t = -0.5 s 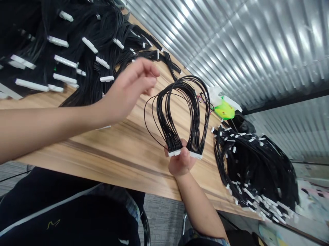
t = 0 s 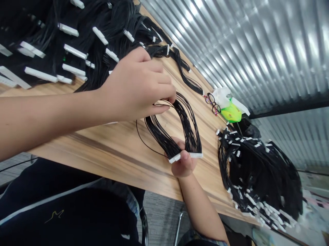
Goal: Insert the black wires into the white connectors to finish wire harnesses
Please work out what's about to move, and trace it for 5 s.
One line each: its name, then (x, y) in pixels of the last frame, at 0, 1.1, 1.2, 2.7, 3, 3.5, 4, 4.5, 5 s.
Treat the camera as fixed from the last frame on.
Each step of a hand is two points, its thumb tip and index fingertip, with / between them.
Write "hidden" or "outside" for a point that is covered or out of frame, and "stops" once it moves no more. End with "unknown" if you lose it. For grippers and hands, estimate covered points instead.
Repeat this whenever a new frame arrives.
black wire harness with white connectors: (175, 124) (142, 152) (150, 148) (197, 119) (193, 120) (196, 113) (182, 116) (159, 144) (154, 153)
left hand: (171, 104)/(168, 106) (170, 142)/(173, 148) (176, 130)/(181, 135) (187, 127)/(168, 132) (186, 129)/(167, 132) (167, 183)/(155, 158) (173, 110)/(162, 106) (159, 123)/(155, 124) (160, 140)/(154, 141)
right hand: (181, 150)/(175, 157) (171, 168)/(163, 175) (172, 163)/(165, 172) (191, 145)/(182, 152) (190, 142)/(179, 154) (197, 141)/(180, 150) (176, 145)/(170, 153) (171, 164)/(173, 169) (181, 170)/(166, 173)

